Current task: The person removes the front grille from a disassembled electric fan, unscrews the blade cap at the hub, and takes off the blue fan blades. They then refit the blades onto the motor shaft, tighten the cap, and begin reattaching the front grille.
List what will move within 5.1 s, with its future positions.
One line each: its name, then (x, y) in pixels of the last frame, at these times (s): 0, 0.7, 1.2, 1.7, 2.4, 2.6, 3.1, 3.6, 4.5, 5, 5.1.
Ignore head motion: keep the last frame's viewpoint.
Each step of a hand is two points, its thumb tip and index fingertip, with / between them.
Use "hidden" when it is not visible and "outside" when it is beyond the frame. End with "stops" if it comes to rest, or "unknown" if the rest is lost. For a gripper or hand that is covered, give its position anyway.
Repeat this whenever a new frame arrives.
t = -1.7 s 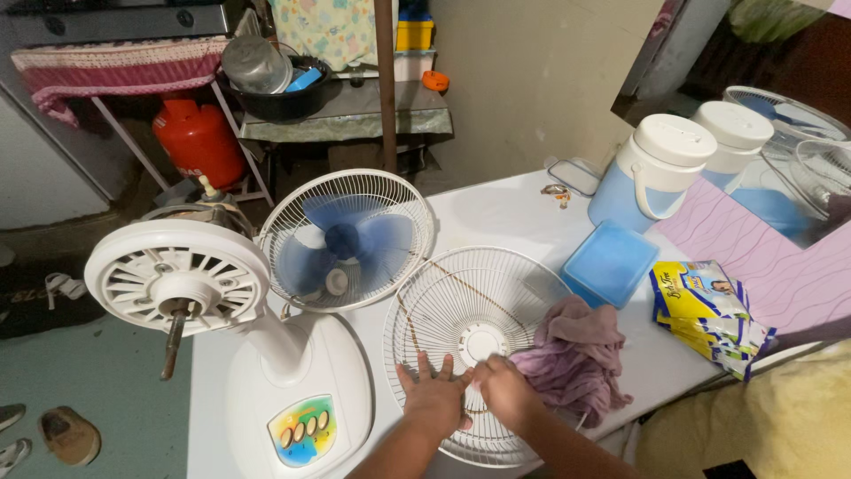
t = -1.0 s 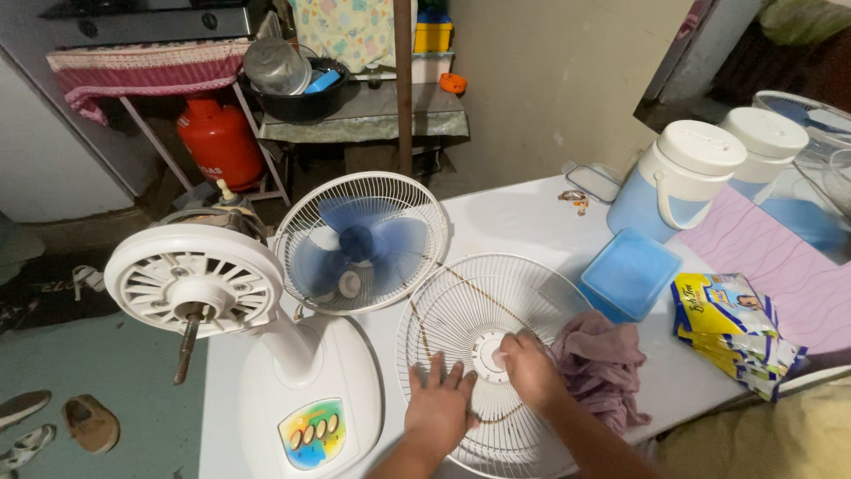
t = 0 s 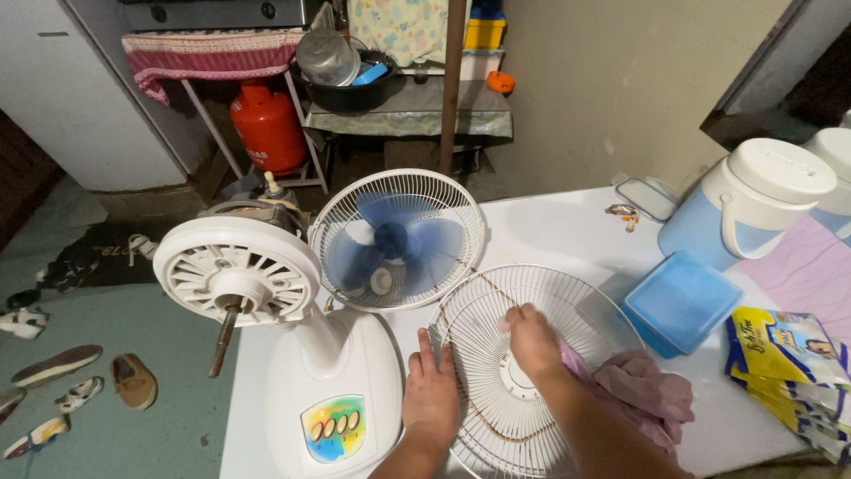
pink cloth: (638, 397) (641, 409) (648, 417) (649, 417) (638, 421) (635, 420) (638, 418) (627, 397) (620, 376) (623, 358) (620, 357)
left hand: (439, 386)/(441, 341) (443, 381)/(439, 360) (446, 382)/(443, 364) (443, 377)/(445, 356) (431, 371)/(432, 320) (430, 369)/(431, 320) (478, 406)/(508, 383) (489, 441)/(509, 392) (505, 448)/(483, 377) (516, 450)/(490, 374) (519, 450)/(491, 375)
right hand: (521, 332)/(505, 323) (503, 365)/(486, 357) (506, 362)/(496, 358) (534, 345)/(518, 338) (534, 356)/(523, 350) (533, 356)/(522, 350) (541, 365)/(532, 357) (535, 360)/(524, 353) (535, 351)/(527, 344) (543, 345)/(539, 338) (540, 352)/(533, 345)

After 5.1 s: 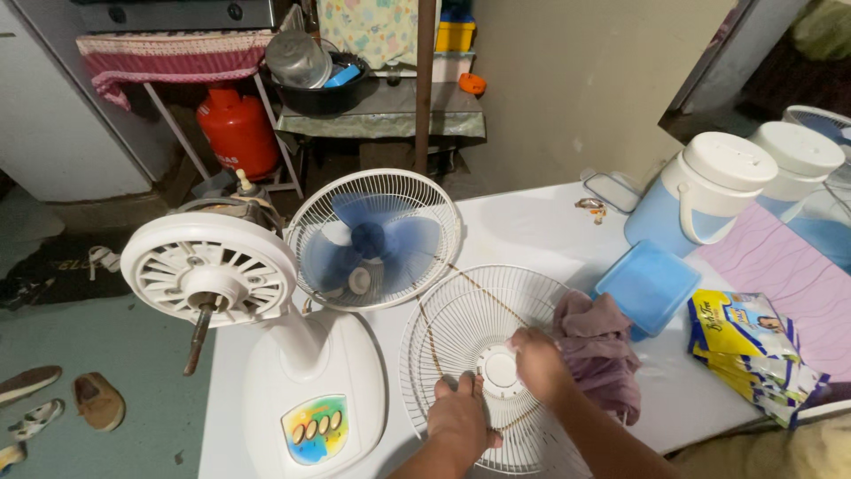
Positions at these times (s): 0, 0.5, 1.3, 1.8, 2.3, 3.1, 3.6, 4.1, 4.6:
pink cloth: (596, 349) (591, 336) (578, 327) (578, 333) (575, 342) (567, 337) (577, 330) (632, 321) (630, 346)
left hand: (503, 446)/(473, 373) (505, 445)/(473, 373) (499, 439)/(466, 369) (496, 436)/(469, 366) (492, 438)/(469, 368) (483, 427)/(467, 368) stops
right hand: (520, 348)/(513, 341) (535, 357)/(529, 347) (536, 370)/(527, 356) (515, 390)/(508, 384) (489, 394)/(485, 394) (567, 357)/(549, 310) (590, 336)/(585, 304) (649, 326)/(654, 296) (619, 356)/(623, 326)

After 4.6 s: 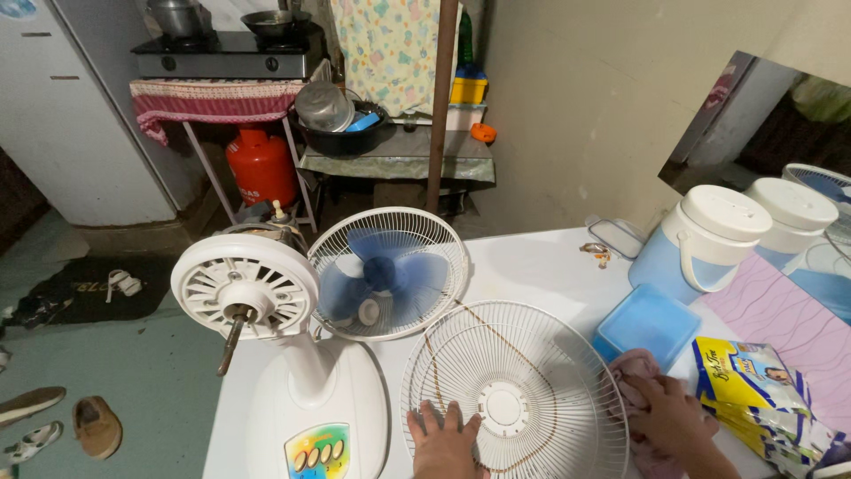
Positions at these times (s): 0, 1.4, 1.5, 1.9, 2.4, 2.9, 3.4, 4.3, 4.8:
white rear grille with plastic rim: (387, 273) (387, 273) (387, 273) (396, 279) (395, 280) (393, 278) (431, 259) (494, 290) (435, 267)
blue fan blades: (380, 273) (380, 273) (380, 273) (380, 273) (380, 273) (384, 277) (425, 253) (509, 283) (541, 299)
white blade cap: (368, 311) (368, 311) (368, 311) (368, 311) (368, 311) (372, 315) (395, 296) (456, 340) (457, 326)
white plastic ring nut: hidden hidden hidden hidden hidden hidden (365, 286) (429, 328) (390, 314)
left hand: (485, 478)/(475, 416) (422, 380)/(412, 357) (417, 377)/(405, 354) (408, 380)/(393, 360) (384, 340)/(396, 349) (384, 341)/(388, 340) (399, 338)/(401, 327) (434, 355)/(437, 343) (400, 335)/(402, 329)
right hand: (630, 410)/(634, 378) (465, 346)/(465, 332) (450, 348)/(449, 331) (420, 352)/(419, 329) (443, 347)/(427, 345) (436, 346)/(418, 340) (442, 320)/(442, 315) (540, 303)/(552, 289) (575, 324)/(583, 313)

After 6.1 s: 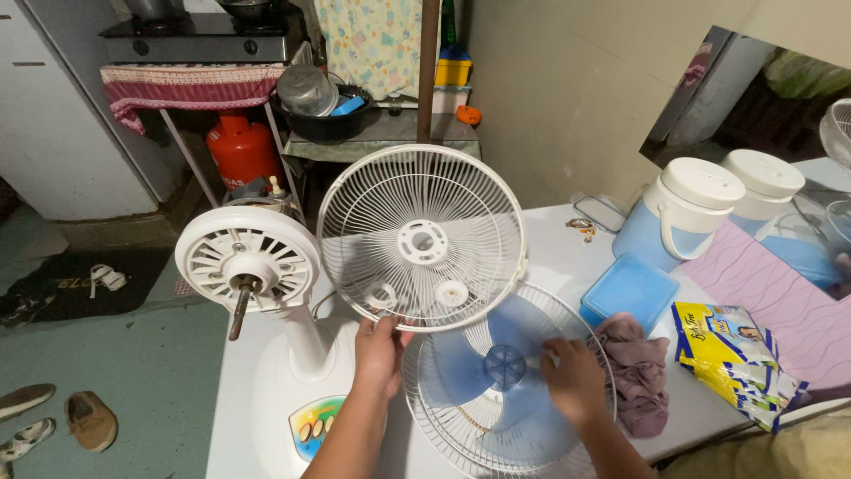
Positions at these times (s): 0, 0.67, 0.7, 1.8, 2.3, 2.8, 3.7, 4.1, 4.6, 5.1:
white rear grille with plastic rim: (423, 241) (479, 259) (478, 259) (422, 245) (444, 254) (484, 270) (444, 255) (458, 252) (473, 253) (481, 257)
white blade cap: (452, 293) (490, 318) (490, 319) (519, 381) (489, 407) stops
white plastic ring nut: (380, 295) (425, 309) (426, 309) (378, 298) (396, 306) (430, 318) (474, 404) (508, 412) (522, 408) (522, 431)
left hand: (395, 316)/(393, 306) (436, 331)/(432, 313) (436, 332)/(433, 314) (391, 320)/(389, 307) (411, 328)/(408, 315) (435, 348)/(429, 325) (399, 337)/(387, 315) (402, 345)/(389, 317) (415, 347)/(405, 317) (427, 355)/(415, 322)
right hand: (544, 354)/(547, 343) (481, 328)/(492, 292) (481, 331)/(492, 294) (508, 392)/(519, 360) (482, 337)/(491, 320) (432, 332)/(432, 315) (478, 423)/(479, 410) (501, 422)/(513, 412) (517, 412)/(522, 383) (520, 375)/(509, 361)

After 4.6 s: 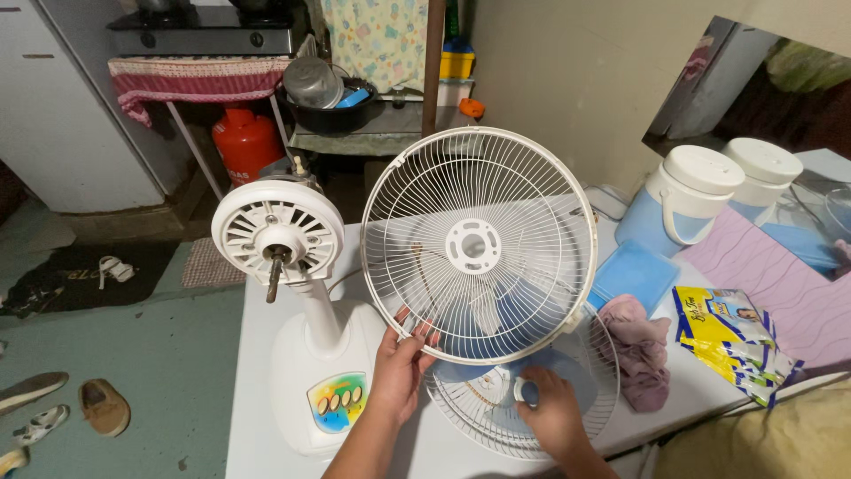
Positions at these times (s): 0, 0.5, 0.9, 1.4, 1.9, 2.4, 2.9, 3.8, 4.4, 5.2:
white rear grille with plastic rim: (475, 246) (483, 251) (512, 237) (538, 276) (517, 314) (477, 300) (395, 276) (383, 248) (392, 226) (397, 215)
white plastic ring nut: (527, 391) (570, 385) stops
left hand: (418, 339)/(408, 309) (430, 346)/(418, 315) (450, 341)/(439, 314) (411, 301)/(396, 274) (413, 310)/(401, 280) (332, 328)/(321, 282) (150, 332)/(202, 291) (180, 289)/(215, 261) (233, 258)/(231, 235) (245, 251)/(239, 227)
right hand: (518, 403)/(523, 375) (521, 366)/(510, 353) (560, 342)/(557, 320) (665, 314)/(651, 300) (659, 280)/(645, 275) (636, 215)/(620, 200) (557, 162)/(549, 139) (519, 158)/(512, 135) (528, 136)/(521, 115) (546, 164)/(538, 136)

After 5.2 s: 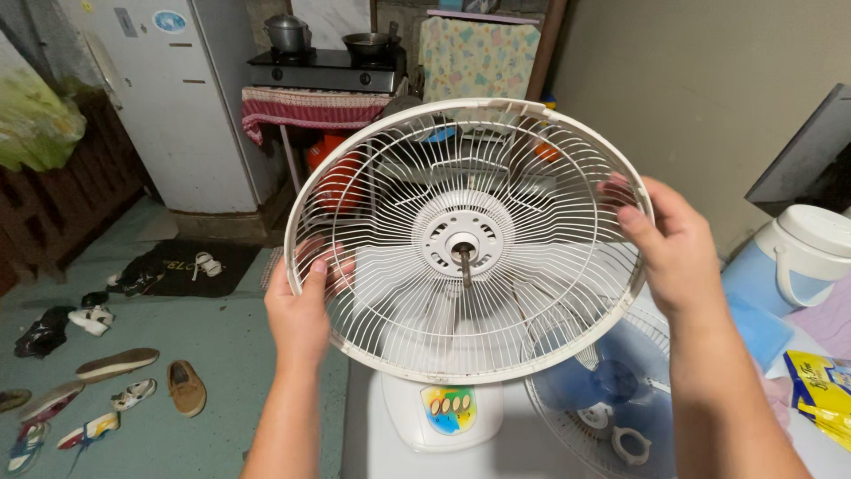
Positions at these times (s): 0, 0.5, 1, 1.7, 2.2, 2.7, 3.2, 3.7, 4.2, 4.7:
white rear grille with plastic rim: (464, 245) (457, 248) (454, 245) (452, 244) (449, 242) (446, 244) (451, 245) (459, 244) stops
white plastic ring nut: (630, 446) (630, 446) (630, 446) (630, 446) (630, 446) (619, 447) (617, 415) (642, 327) (635, 334) hidden
left hand: (319, 261)/(315, 239) (309, 266)/(307, 244) (305, 264)/(301, 243) (309, 272)/(302, 254) (304, 273)/(297, 253) (300, 273)/(294, 254) (304, 270)/(297, 251) (313, 265)/(308, 247) stops
right hand: (621, 211)/(614, 183) (604, 292)/(589, 272) (595, 290)/(581, 276) (598, 290)/(578, 282) (638, 337)/(616, 331) (610, 460)/(609, 428) (609, 433)/(614, 400) (641, 334)/(663, 303) (625, 350)/(645, 327) (573, 359)/(578, 342)

